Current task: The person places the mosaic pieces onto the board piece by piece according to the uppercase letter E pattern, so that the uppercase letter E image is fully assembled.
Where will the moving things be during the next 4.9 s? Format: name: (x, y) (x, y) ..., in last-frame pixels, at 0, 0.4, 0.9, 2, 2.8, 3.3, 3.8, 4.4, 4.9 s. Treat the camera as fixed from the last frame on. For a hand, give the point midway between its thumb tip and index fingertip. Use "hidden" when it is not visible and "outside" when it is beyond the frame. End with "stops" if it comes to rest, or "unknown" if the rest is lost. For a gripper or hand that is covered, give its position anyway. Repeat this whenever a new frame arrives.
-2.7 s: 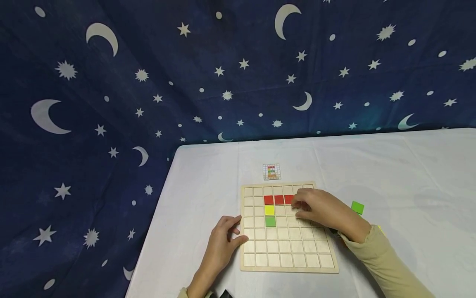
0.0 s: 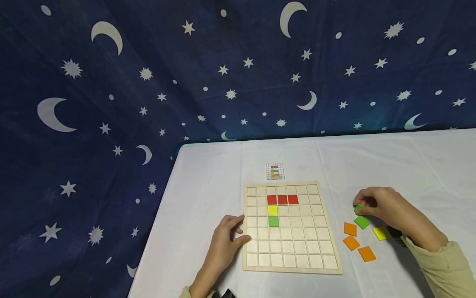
green square tile: (359, 208) (350, 206) (328, 208) (290, 215) (284, 220) stops
right hand: (359, 212) (351, 210) (329, 211) (290, 218) (282, 221) (283, 222) (290, 220) (311, 216) (332, 215)

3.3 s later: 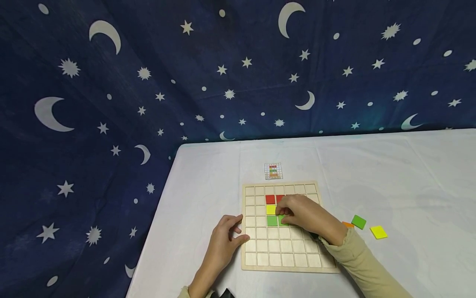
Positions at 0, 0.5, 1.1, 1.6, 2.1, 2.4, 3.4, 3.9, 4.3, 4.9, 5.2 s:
green square tile: (358, 222) (358, 222) (358, 222) (358, 222) (358, 222) (357, 219) (357, 219) (351, 217) (334, 215) (310, 215) (303, 215)
right hand: (282, 221) (288, 219) (310, 215) (330, 214) (345, 217) (355, 220) (355, 223) (352, 221) (336, 218) (312, 219) (305, 218)

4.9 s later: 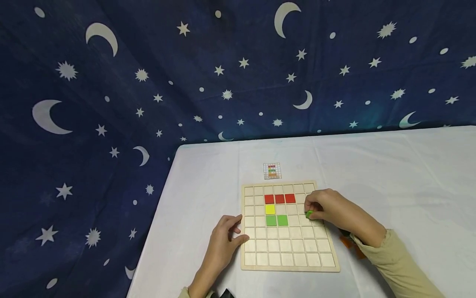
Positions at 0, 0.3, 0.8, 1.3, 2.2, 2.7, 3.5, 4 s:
green square tile: (309, 214) (301, 214) (294, 216) (293, 219) stops
right hand: (310, 218) (303, 217) (295, 218) (292, 221) (294, 219) (310, 215) (344, 219) (362, 227)

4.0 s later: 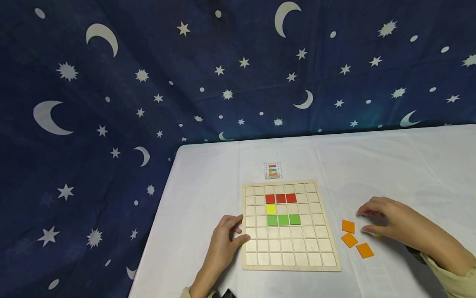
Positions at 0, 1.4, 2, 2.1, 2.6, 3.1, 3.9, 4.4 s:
yellow square tile: (377, 233) (370, 229) (344, 223) (339, 222) (315, 220) (292, 223) (273, 232) (273, 233)
right hand: (364, 227) (375, 231) (347, 226) (343, 224) (317, 222) (295, 226) (276, 233) (275, 233)

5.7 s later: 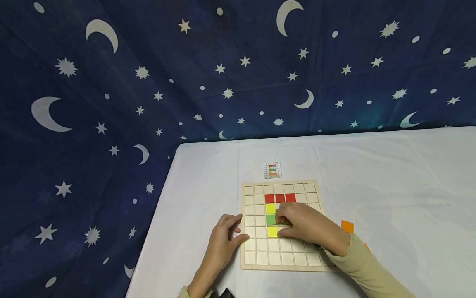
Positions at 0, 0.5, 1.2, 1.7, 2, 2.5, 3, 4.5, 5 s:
orange square tile: (347, 227) hidden hidden (347, 227) (347, 226) (344, 228) (332, 222) (277, 234) (273, 240)
right hand: (282, 232) (304, 227) (337, 227) (348, 229) (349, 231) (347, 231) (333, 226) (281, 238) (274, 244)

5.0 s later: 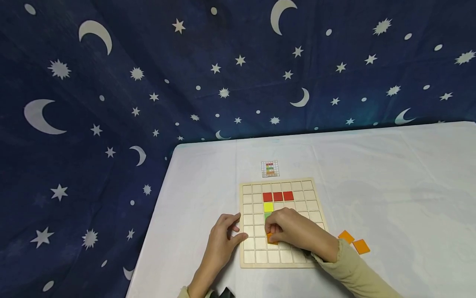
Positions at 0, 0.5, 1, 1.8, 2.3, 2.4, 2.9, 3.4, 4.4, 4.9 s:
orange square tile: (346, 237) (346, 237) (346, 237) (346, 237) (346, 237) (346, 237) (346, 237) (346, 235) (343, 229) (328, 226)
right hand: (272, 242) (271, 243) (271, 242) (299, 234) (321, 233) (323, 234) (338, 238) (344, 239) (344, 234) (328, 229)

